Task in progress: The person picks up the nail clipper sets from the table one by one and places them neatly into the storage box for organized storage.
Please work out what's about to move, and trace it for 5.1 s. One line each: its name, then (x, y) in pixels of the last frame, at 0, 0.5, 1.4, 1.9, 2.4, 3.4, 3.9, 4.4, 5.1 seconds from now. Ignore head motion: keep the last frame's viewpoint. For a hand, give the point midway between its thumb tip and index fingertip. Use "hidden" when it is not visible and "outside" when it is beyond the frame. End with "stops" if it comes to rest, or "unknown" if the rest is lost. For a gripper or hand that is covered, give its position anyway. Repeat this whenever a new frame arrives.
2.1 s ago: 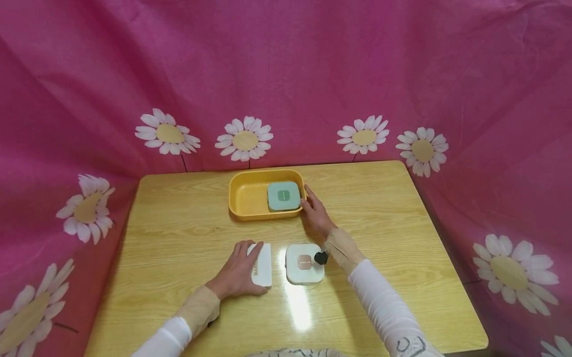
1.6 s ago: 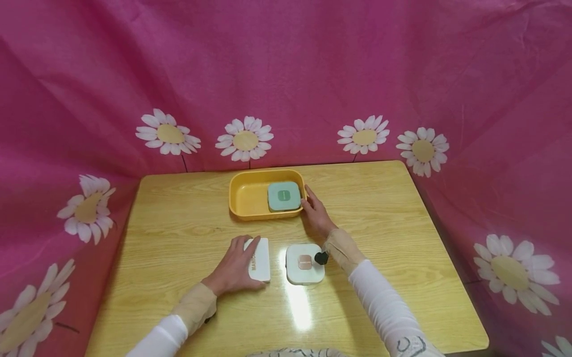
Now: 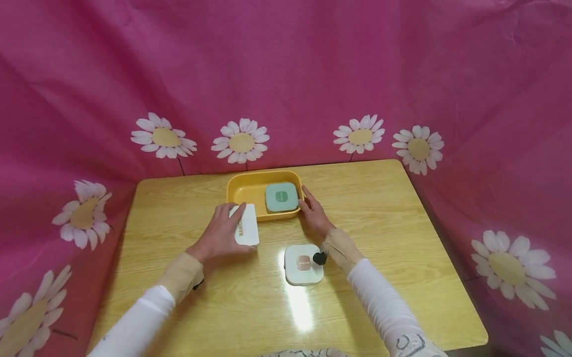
white rectangular manicure case with gold lettering: (242, 226) (244, 208) (246, 191) (249, 193) (252, 194) stops
left hand: (256, 223) (257, 206) (258, 190) (261, 192) (262, 194) (261, 198) (262, 199) (265, 198) (274, 201)

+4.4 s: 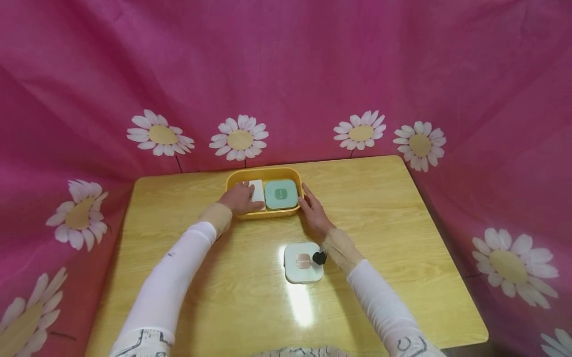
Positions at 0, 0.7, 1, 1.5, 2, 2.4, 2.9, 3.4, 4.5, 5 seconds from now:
cream rounded case with rose-gold label: (303, 262) (303, 262) (303, 262) (303, 262) (303, 262) (303, 262) (303, 263) (303, 262) (289, 258) (284, 254)
left hand: (264, 196) (273, 199) (285, 216) (298, 251) (304, 257) (308, 262) (308, 261) (309, 259) (294, 254) (289, 250)

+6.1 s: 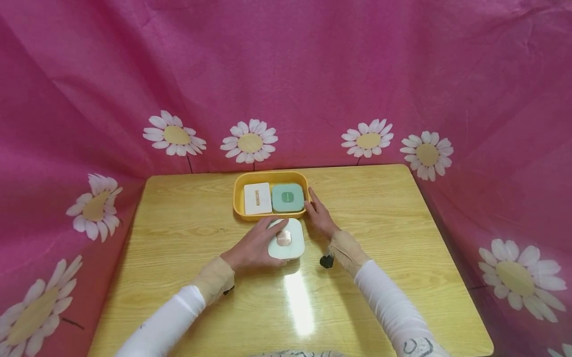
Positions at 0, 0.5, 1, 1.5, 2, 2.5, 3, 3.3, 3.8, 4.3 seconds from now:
cream rounded case with rose-gold label: (284, 240) (281, 223) (281, 206) (280, 196) (280, 191) (283, 193) (288, 193) stops
left hand: (291, 237) (288, 223) (287, 206) (286, 196) (285, 190) (289, 191) (294, 193) stops

